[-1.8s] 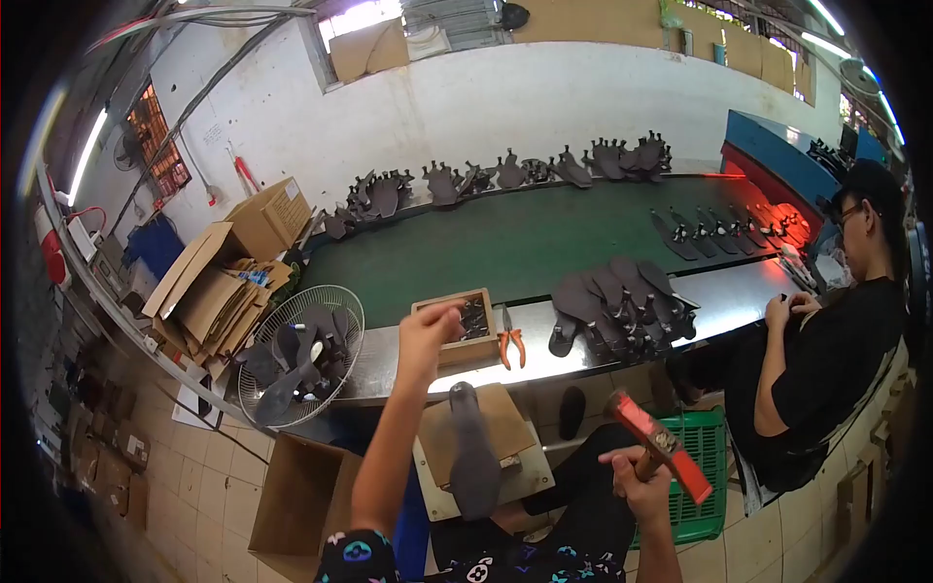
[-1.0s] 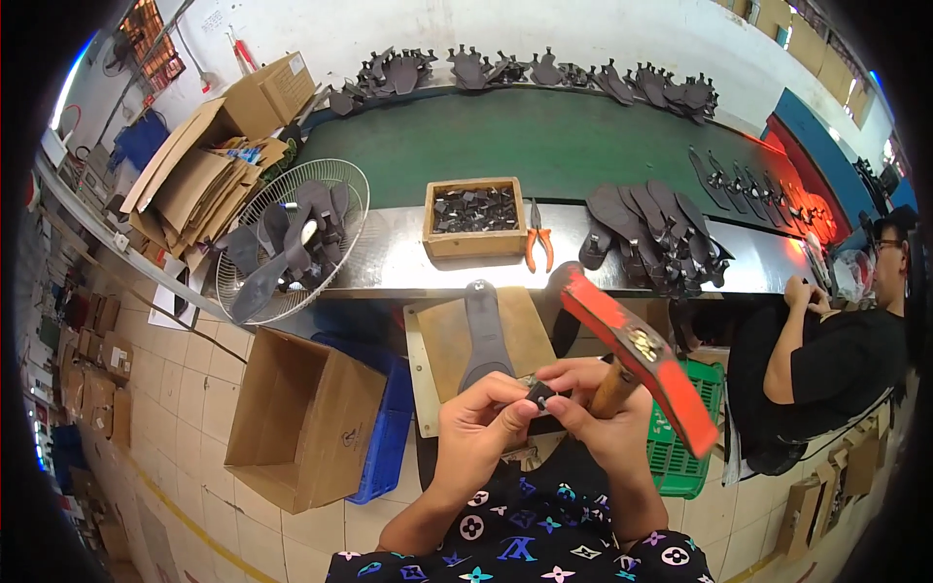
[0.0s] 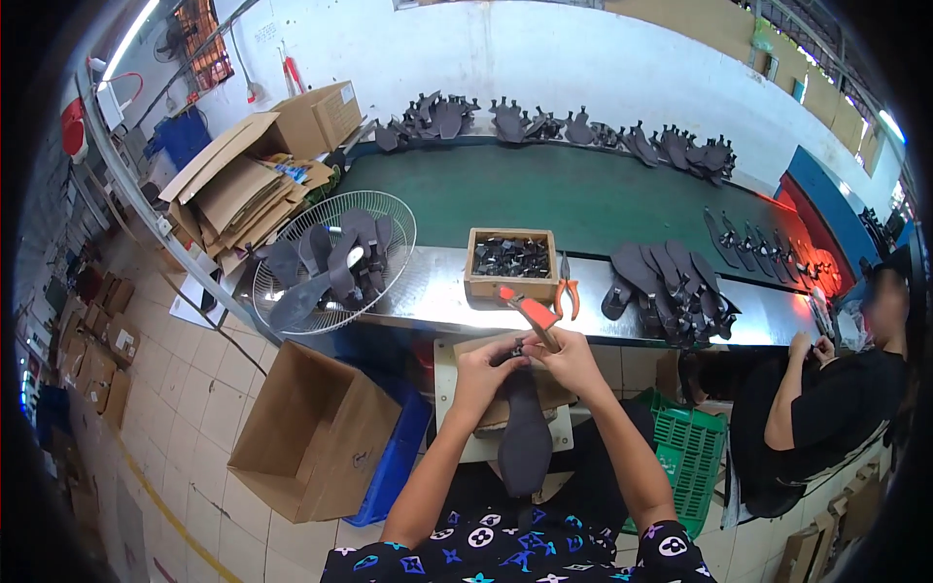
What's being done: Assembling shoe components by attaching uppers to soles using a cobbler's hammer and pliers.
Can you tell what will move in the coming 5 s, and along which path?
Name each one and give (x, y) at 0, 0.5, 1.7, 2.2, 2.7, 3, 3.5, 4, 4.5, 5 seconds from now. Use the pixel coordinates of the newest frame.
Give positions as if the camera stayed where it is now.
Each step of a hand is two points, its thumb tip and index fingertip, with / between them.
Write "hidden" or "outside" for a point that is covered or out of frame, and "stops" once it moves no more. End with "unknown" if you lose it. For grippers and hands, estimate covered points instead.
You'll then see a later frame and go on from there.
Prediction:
red-headed hammer with wooden handle: (536, 319) (500, 352) (551, 346) (568, 338) (515, 388) stops
dark high-heeled shoe sole: (523, 426) (524, 433) (525, 426) (524, 430) (548, 525) (565, 527) (577, 534) (563, 540) (691, 275) hidden
dark high-heeled shoe sole: hidden hidden hidden hidden hidden hidden hidden hidden (331, 258) (476, 324)
small black heel tip: (516, 351) hidden hidden (516, 358) (566, 477) (583, 488) (591, 499) (583, 501) hidden hidden
left hand: (523, 361)/(519, 342) (517, 363)/(514, 345) (520, 381)/(479, 317) (518, 385)/(511, 357) (568, 500)/(563, 505) (581, 510)/(586, 519) (584, 516)/(592, 541) (573, 513)/(586, 536) (288, 281)/(251, 275) (521, 352)/(499, 308)
right hand: (527, 349)/(528, 342) (535, 359)/(523, 344) (565, 397)/(567, 354) (586, 374)/(584, 331) (533, 423)/(528, 394) (611, 476)/(559, 495) (620, 483)/(570, 504) (609, 488)/(561, 499) (683, 279)/(691, 275) (537, 337)/(511, 289)

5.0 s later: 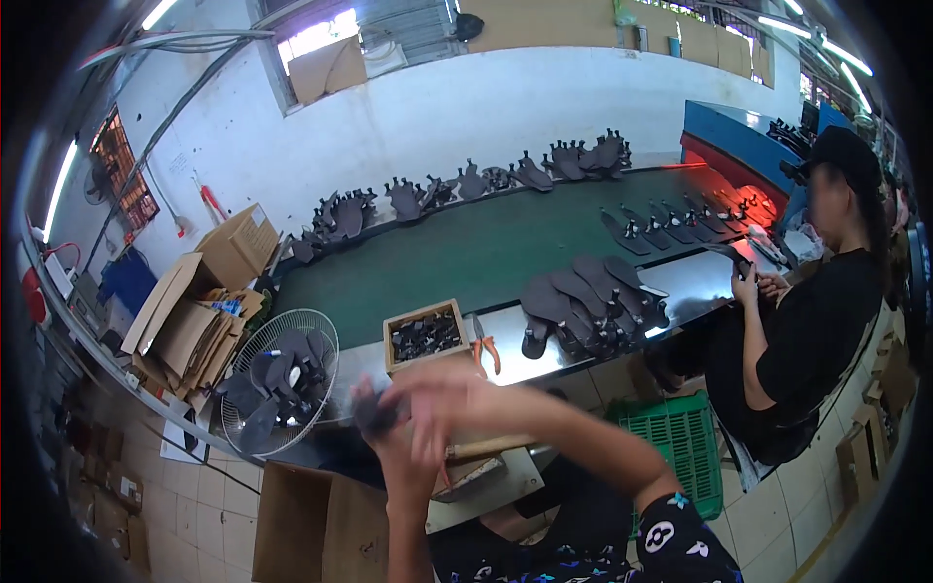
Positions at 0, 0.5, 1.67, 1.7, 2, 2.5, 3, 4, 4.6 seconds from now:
red-headed hammer with wooden handle: (469, 450) (503, 449) (638, 421) (635, 416) (611, 401) (619, 421) (466, 362) (426, 414) (452, 421)
dark high-heeled shoe sole: (379, 415) (432, 480) (455, 461) (455, 461) (455, 461) (455, 461) (454, 475) (485, 490) (483, 490)
small black heel tip: hidden hidden (435, 346) (442, 355) (530, 477) (522, 485) (456, 419) hidden hidden
left hand: (437, 423)/(398, 394) (410, 447)/(385, 433) (427, 349)/(427, 344) (436, 363)/(435, 356) (507, 497)/(518, 483) (518, 493)/(509, 475) (442, 424)/(419, 404) (452, 431)/(446, 419) (452, 434)/(450, 420)
right hand: (414, 416)/(388, 381) (532, 461)/(549, 441) (593, 448)/(587, 438) (587, 447)/(581, 436) (532, 481)/(515, 452) (525, 500)/(527, 479) (461, 419)/(465, 420) (456, 427)/(452, 413) (485, 463)/(472, 429)

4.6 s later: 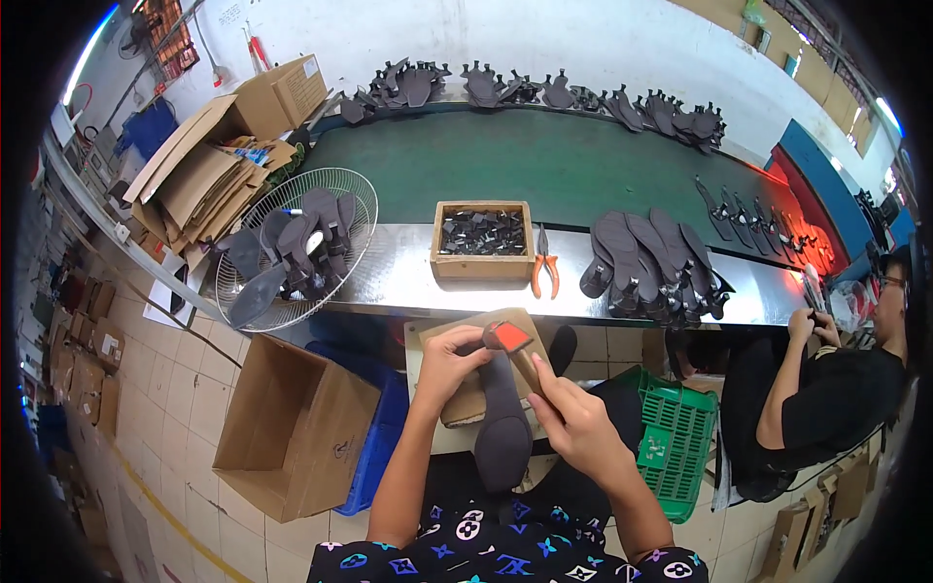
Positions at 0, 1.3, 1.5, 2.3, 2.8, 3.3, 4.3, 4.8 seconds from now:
red-headed hammer with wooden handle: (516, 344) (490, 338) (472, 367) (484, 371) (484, 371) (484, 371) (494, 416) (509, 373)
dark high-heeled shoe sole: (501, 423) (519, 492) (515, 545) (524, 582) (645, 253) hidden hidden hidden
dark high-heeled shoe sole: hidden hidden hidden hidden (254, 279) (383, 381) (461, 433) (461, 381)
small black heel tip: hidden (522, 439) (534, 478) (574, 530) hidden hidden hidden hidden
left hand: (490, 351)/(492, 334) (518, 458)/(524, 442) (532, 503)/(542, 505) (553, 552)/(558, 552) (254, 295)/(213, 288) (394, 359)/(390, 335) (451, 361)/(462, 378) (439, 308)/(451, 318)
right hand: (532, 403)/(531, 359) (535, 379)/(527, 333) (509, 403)/(488, 374) (577, 540)/(561, 519) (624, 271)/(635, 263) (460, 387)/(487, 310) (503, 458)/(536, 394) (522, 407)/(559, 376)

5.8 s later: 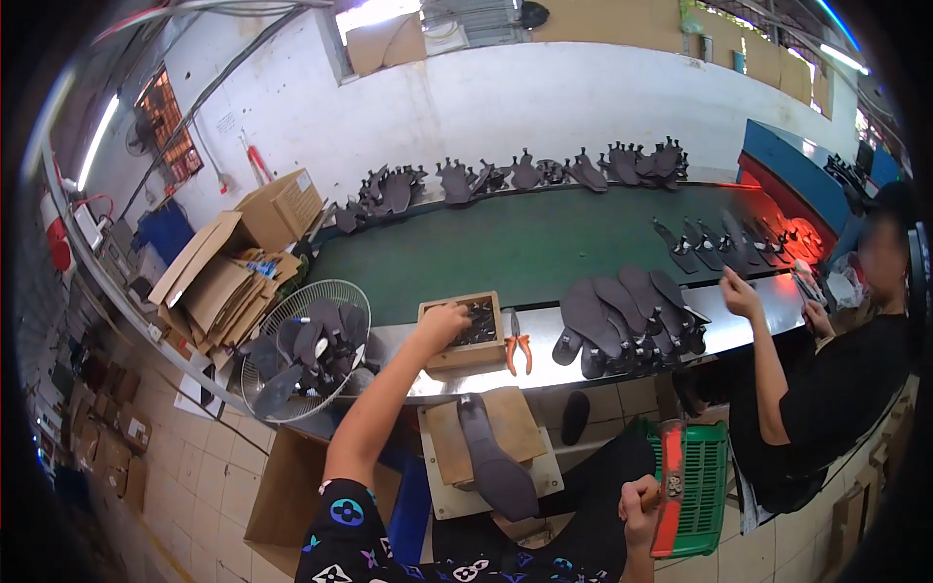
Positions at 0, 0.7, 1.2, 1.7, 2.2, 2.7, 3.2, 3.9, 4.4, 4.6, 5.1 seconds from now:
red-headed hammer with wooden handle: (669, 485) (619, 398) (509, 392) (469, 374) (452, 411) (488, 364) (497, 399) (468, 428) (520, 396) (479, 402) (482, 434)
dark high-heeled shoe sole: (494, 461) (494, 461) (495, 463) (511, 474) (513, 477) (510, 472) (508, 478) (514, 487) (510, 474) (510, 521) outside
small black heel tip: hidden (489, 357) (486, 385) (482, 410) (484, 411) (486, 411) (482, 415) (495, 442) (507, 465) (512, 475) (531, 527)
left hand: (458, 326)/(464, 324) (486, 363)/(485, 363) (487, 429)/(466, 405) (487, 423)/(478, 407) (488, 424)/(478, 409) (488, 422)/(484, 405) (481, 425)/(477, 410) (487, 447)/(447, 392) (487, 438)/(482, 412) (504, 485)/(510, 470) (520, 545)/(542, 558)
right hand: (625, 486)/(630, 497) (570, 424)/(567, 404) (507, 428)/(511, 414) (487, 407)/(488, 401) (493, 417)/(483, 401) (500, 411)/(500, 389) (518, 452)/(520, 415) (503, 466)/(498, 426) (525, 450)/(521, 408) (520, 432)/(511, 396) (530, 534)/(519, 514)

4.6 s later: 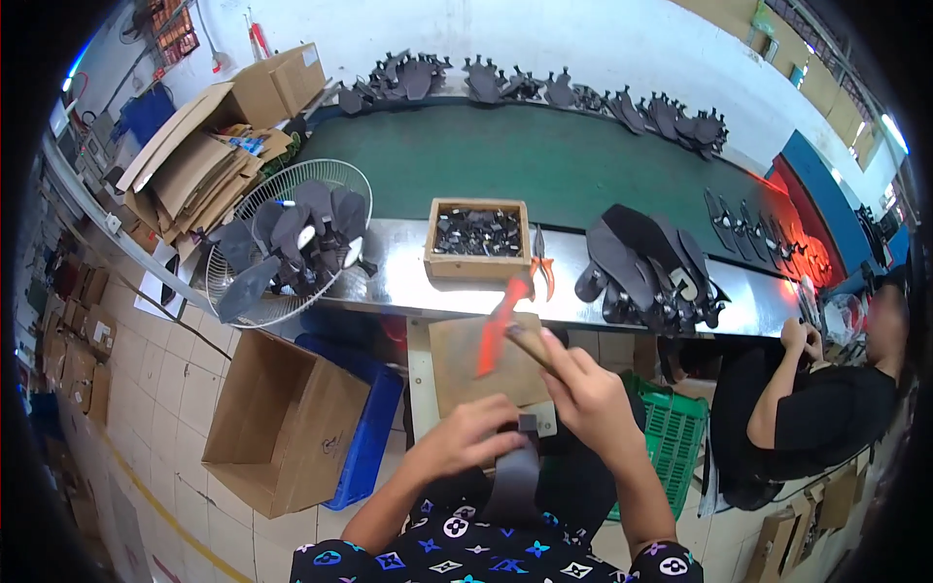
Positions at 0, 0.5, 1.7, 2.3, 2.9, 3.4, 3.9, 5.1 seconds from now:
red-headed hammer with wooden handle: (510, 332) (495, 368) stops
dark high-heeled shoe sole: (515, 474) (511, 552) (529, 570) outside (529, 564) (670, 445) (642, 432) (663, 435)
small black heel tip: (528, 423) (559, 495) (575, 504) (577, 512) (574, 495) hidden hidden hidden
left hand: (519, 434)/(525, 416) (547, 516)/(563, 529) (564, 519)/(579, 542) (565, 536)/(577, 555) (565, 517)/(581, 526) (641, 477)/(647, 404) (579, 460)/(580, 414) (485, 429)/(412, 338)
right hand: (548, 374)/(548, 331) (560, 505)/(546, 478) (599, 501)/(546, 501) (595, 519)/(557, 510) (595, 495)/(537, 472) (671, 470)/(671, 462) (663, 432)/(673, 432) (498, 415)/(553, 341)

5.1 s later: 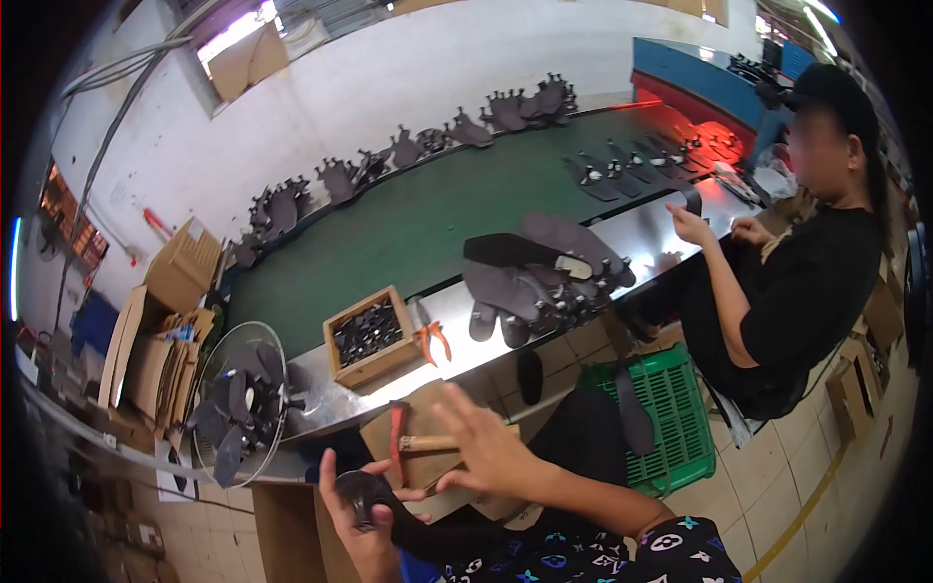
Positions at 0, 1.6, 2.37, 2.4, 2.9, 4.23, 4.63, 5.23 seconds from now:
red-headed hammer with wooden handle: (414, 443) (600, 405) (605, 437) (605, 434) (597, 416) (503, 436) (451, 441) hidden
dark high-heeled shoe sole: (382, 513) (426, 496) (453, 489) stops
small black heel tip: hidden hidden hidden hidden hidden (391, 503) (382, 517) (183, 488)
left hand: (382, 504)/(322, 454) (412, 418)/(401, 408) (373, 333)/(366, 331) (390, 327)/(380, 326) (388, 335)/(384, 328) (383, 516)/(364, 521) (361, 539)/(362, 533) (185, 482)/(180, 482)
right hand: (437, 479)/(439, 405) (591, 465)/(593, 468) (571, 466)/(580, 477) (581, 461)/(589, 472) (587, 442)/(588, 459) (412, 518)/(399, 487) (399, 517)/(393, 499) unknown

